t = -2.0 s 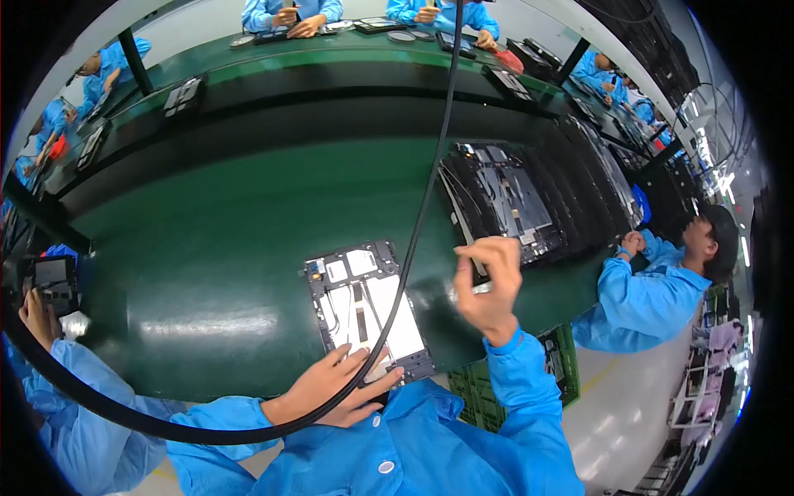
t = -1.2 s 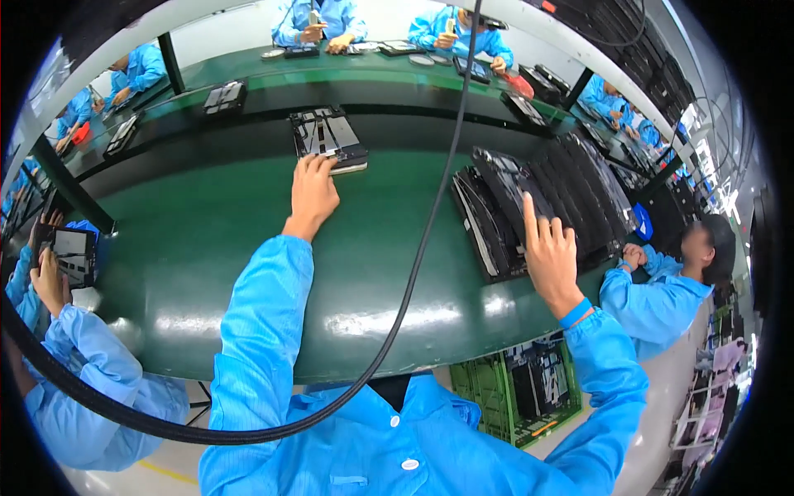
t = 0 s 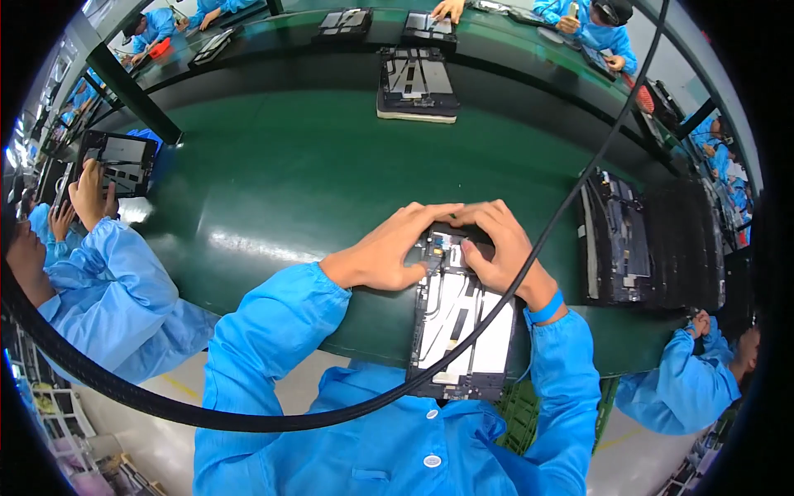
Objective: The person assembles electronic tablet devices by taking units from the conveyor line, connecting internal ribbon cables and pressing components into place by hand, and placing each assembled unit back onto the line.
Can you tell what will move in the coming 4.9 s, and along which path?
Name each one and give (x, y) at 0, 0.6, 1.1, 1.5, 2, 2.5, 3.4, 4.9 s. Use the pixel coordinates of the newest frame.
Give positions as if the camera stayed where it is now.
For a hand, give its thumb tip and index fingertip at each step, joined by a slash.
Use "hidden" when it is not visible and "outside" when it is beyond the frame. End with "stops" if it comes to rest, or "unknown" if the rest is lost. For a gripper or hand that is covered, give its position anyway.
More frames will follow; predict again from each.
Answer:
left hand: (419, 267)/(458, 204) (414, 284)/(468, 222) (415, 284)/(469, 220) (411, 285)/(474, 232) (414, 281)/(466, 214) (411, 285)/(469, 221) (406, 293)/(420, 279) (432, 314)/(455, 301)
right hand: (468, 246)/(460, 225) (467, 277)/(479, 267) (459, 264)/(470, 258) (458, 261)/(469, 256) (458, 276)/(471, 274) (456, 272)/(471, 271) (461, 284)/(477, 281) (484, 276)/(492, 273)

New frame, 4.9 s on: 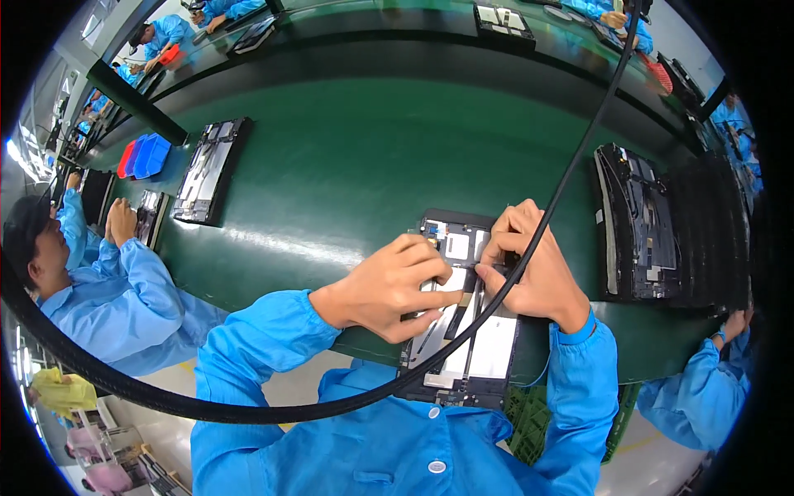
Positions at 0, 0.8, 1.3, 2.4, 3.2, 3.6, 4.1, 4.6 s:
left hand: (432, 311)/(457, 298) (476, 344)/(501, 305) (470, 350)/(494, 308) (465, 332)/(499, 304) (465, 329)/(496, 296) (469, 327)/(499, 297) (472, 329)/(500, 296) (474, 359)/(502, 316)
right hand: (490, 271)/(499, 267) (527, 288)/(534, 277) (526, 293)/(533, 278) (528, 297)/(534, 282) (500, 260)/(504, 250) (505, 265)/(496, 233) (507, 288)/(491, 215) (527, 284)/(495, 220)

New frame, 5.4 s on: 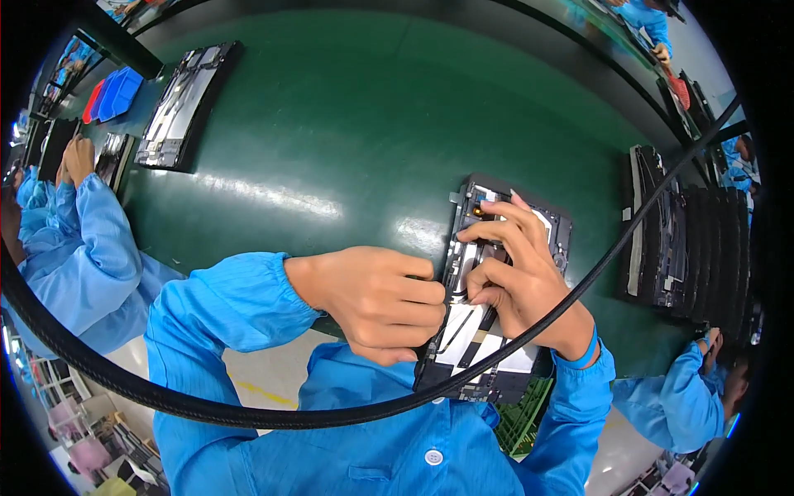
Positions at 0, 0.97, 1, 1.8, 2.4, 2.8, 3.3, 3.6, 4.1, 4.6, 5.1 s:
open tablet with ribbon cables: (496, 293) (535, 274) (536, 272) (538, 263) (540, 269) (538, 280) (538, 280) (538, 277) (539, 279) (552, 295) (539, 302)
left hand: (414, 351)/(421, 317) (433, 328)/(429, 304) (434, 327)/(429, 302) (437, 316)/(430, 295) (438, 306)/(438, 281) (450, 277)/(439, 250) (446, 257)/(461, 233) (447, 252)/(467, 232) (444, 253)/(466, 233) (455, 253)/(468, 233) (441, 390)/(495, 341)
right hand: (480, 299)/(484, 293) (484, 281)/(473, 266) (483, 279)/(473, 264) (499, 257)/(494, 230) (486, 244)/(486, 232) (485, 228)/(485, 200) (491, 230)/(486, 193) (490, 229)/(486, 184) (492, 228)/(494, 180) (516, 214)/(532, 171) (627, 290)/(661, 270)

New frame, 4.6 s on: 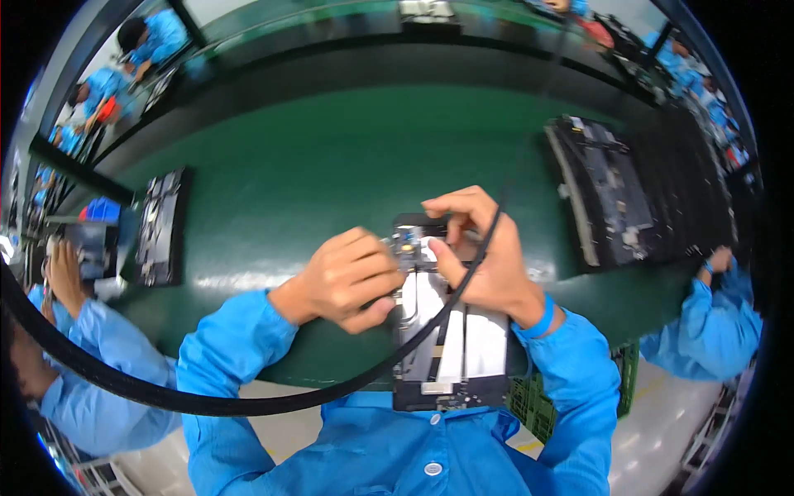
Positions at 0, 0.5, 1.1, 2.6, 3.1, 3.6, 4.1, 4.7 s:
open tablet with ribbon cables: (450, 315) (451, 321) (352, 78) (269, 95) stops
open tablet with ribbon cables: (608, 188) (608, 188) (611, 172) (435, 302) stops
left hand: (393, 297)/(401, 277) (433, 413)/(467, 358) (349, 128)/(347, 96) (373, 276)/(399, 201) (371, 275)/(408, 198) (364, 271)/(376, 246) (365, 287)/(382, 270) (377, 295)/(382, 269)
right hand: (434, 246)/(430, 205) (592, 260)/(618, 225) (615, 247)/(625, 195) (427, 238)/(435, 228) (424, 250)/(439, 245) (430, 266)/(449, 258) (427, 271)/(445, 263) (427, 264)/(438, 258)

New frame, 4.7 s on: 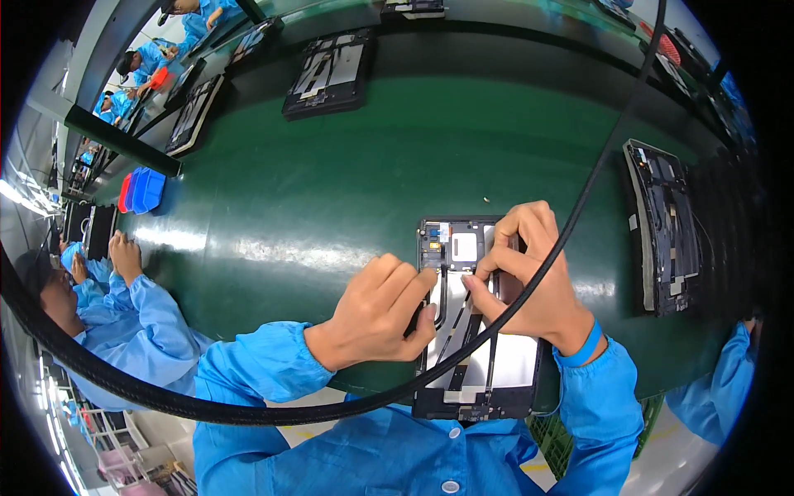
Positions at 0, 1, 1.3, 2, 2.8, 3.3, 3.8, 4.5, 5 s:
left hand: (422, 304)/(432, 278) (488, 322)/(509, 306) (492, 316)/(511, 293) (489, 331)/(509, 296) (491, 329)/(504, 299) (500, 346)/(507, 296) (500, 345)/(507, 290) (512, 342)/(511, 286) (518, 346)/(512, 287)
right hand: (481, 281)/(493, 277) (533, 275)/(543, 270) (528, 276)/(548, 271) (529, 281)/(544, 273) (505, 256)/(510, 242) (499, 254)/(508, 236) (499, 254)/(509, 237) (525, 275)/(508, 207) (533, 280)/(511, 203)

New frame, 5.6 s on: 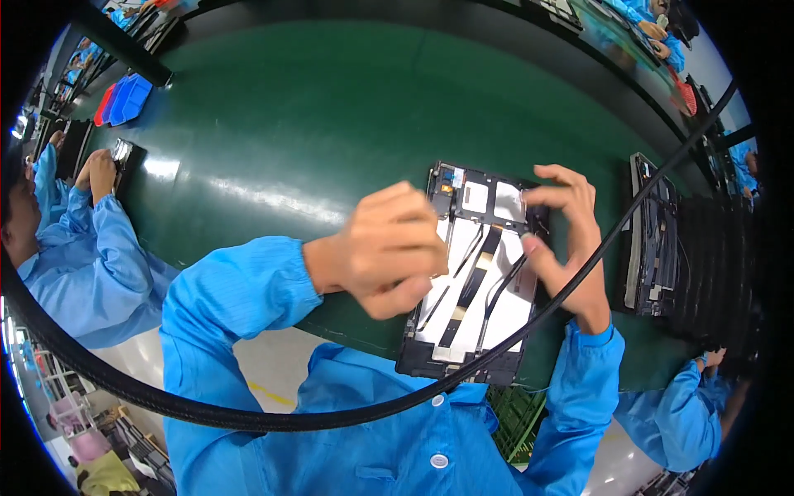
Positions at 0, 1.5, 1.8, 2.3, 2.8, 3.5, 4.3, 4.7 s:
left hand: (426, 278)/(439, 262) (402, 290)/(384, 283) (400, 323)/(405, 309) (401, 322)/(405, 306) (399, 294)/(410, 279) (401, 283)/(421, 267) (410, 263)/(420, 244) (418, 250)/(421, 231)
right hand: (533, 246)/(527, 203) (446, 282)/(448, 276) (456, 278)/(462, 268) (445, 288)/(445, 274) (447, 251)/(450, 241) (444, 240)/(448, 231) (445, 215)/(449, 211) (445, 208)/(448, 199)

